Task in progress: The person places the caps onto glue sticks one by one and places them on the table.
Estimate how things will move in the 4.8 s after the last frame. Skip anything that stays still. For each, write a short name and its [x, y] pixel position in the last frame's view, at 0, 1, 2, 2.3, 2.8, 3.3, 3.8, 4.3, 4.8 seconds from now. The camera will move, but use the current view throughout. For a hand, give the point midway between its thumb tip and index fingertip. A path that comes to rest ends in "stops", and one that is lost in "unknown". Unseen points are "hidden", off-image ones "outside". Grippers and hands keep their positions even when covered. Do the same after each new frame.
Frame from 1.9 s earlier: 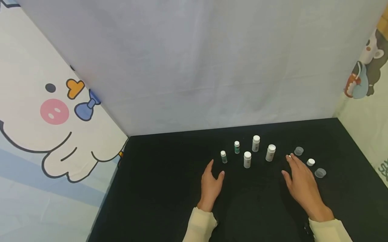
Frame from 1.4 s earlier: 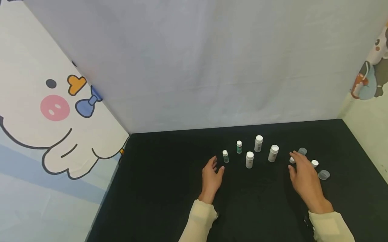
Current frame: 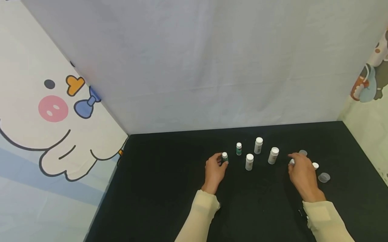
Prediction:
small green glue stick: [225, 158] [223, 159] [224, 167] [224, 169] [225, 173] [227, 176] [228, 178] stops
small white cap: [292, 162] [291, 163] [286, 168] [282, 170] [275, 171] [269, 172] [260, 173] [250, 175] [241, 175]
left hand: [221, 155] [221, 157] [221, 165] [221, 167] [221, 170] [223, 174] stops
right hand: [283, 158] [284, 160] [278, 164] [274, 165] [267, 167] [262, 168] [254, 170] [244, 171] [236, 171]

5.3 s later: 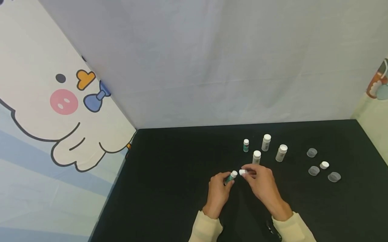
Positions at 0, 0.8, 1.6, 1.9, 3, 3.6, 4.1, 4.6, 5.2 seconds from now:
small green glue stick: [232, 177] [231, 180] [230, 180] [231, 181] [230, 182] [224, 178] [214, 175] [207, 171] [198, 169]
small white cap: [243, 172] [239, 174] [237, 176] [236, 177] [234, 179] [229, 175] [219, 169] [210, 164] [200, 160]
left hand: [228, 174] [229, 176] [228, 177] [229, 179] [226, 182] [222, 178] [213, 173] [204, 169] [194, 168]
right hand: [238, 169] [234, 170] [233, 170] [232, 172] [228, 174] [224, 169] [213, 166] [205, 161] [196, 157]

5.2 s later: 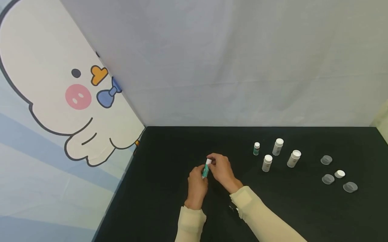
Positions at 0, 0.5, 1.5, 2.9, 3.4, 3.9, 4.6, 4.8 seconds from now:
left hand: [202, 168] [199, 166] [200, 166] [217, 167] [224, 167] [230, 168] [239, 167] [242, 168]
right hand: [205, 158] [201, 158] [203, 158] [225, 166] [234, 169] [246, 172] [265, 174] [272, 173]

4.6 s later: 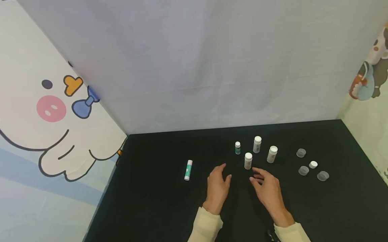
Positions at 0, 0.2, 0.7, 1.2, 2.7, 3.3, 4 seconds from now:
left hand: [223, 166] [226, 166] [231, 164] [235, 163] [243, 158] stops
right hand: [247, 170] [253, 169] [269, 165] [281, 163] [294, 166] [295, 167] [292, 164]

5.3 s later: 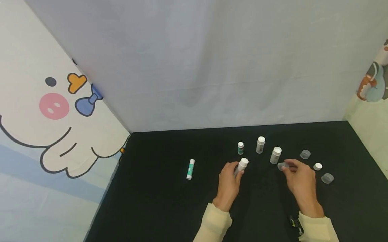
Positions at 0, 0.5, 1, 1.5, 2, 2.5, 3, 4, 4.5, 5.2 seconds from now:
large white glue stick: [241, 167] [238, 169] [236, 170] [235, 171] [234, 173] [233, 174] [231, 175] [229, 179] stops
clear plastic cap: [283, 167] [275, 165] [268, 166] [260, 165] [253, 165] [248, 167] [244, 167] [236, 170] [235, 172] [233, 176]
left hand: [236, 165] [233, 167] [231, 169] [230, 172] [229, 173] [229, 175] [227, 176] [225, 178] stops
right hand: [277, 161] [270, 161] [262, 161] [255, 160] [249, 161] [244, 162] [240, 162] [233, 166] [231, 168] [229, 170]

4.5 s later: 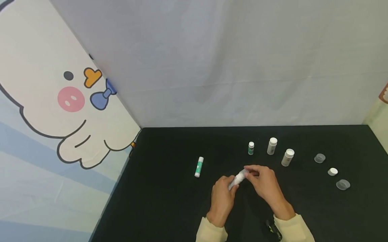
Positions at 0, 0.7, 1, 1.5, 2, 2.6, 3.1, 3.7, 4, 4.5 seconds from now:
large white glue stick: [236, 180] [236, 180] [236, 180] [235, 179] [236, 181] [231, 180] [224, 175] [219, 172] [218, 170] [215, 168]
clear plastic cap: [244, 173] [242, 176] [240, 175] [239, 174] [239, 176] [236, 174] [229, 169] [224, 165] [221, 162] [217, 161]
left hand: [231, 179] [232, 179] [231, 180] [230, 181] [231, 182] [228, 179] [221, 175] [214, 172] [212, 170] [209, 170]
right hand: [240, 168] [238, 170] [237, 170] [235, 170] [235, 171] [232, 169] [224, 165] [219, 160] [217, 158] [213, 157]

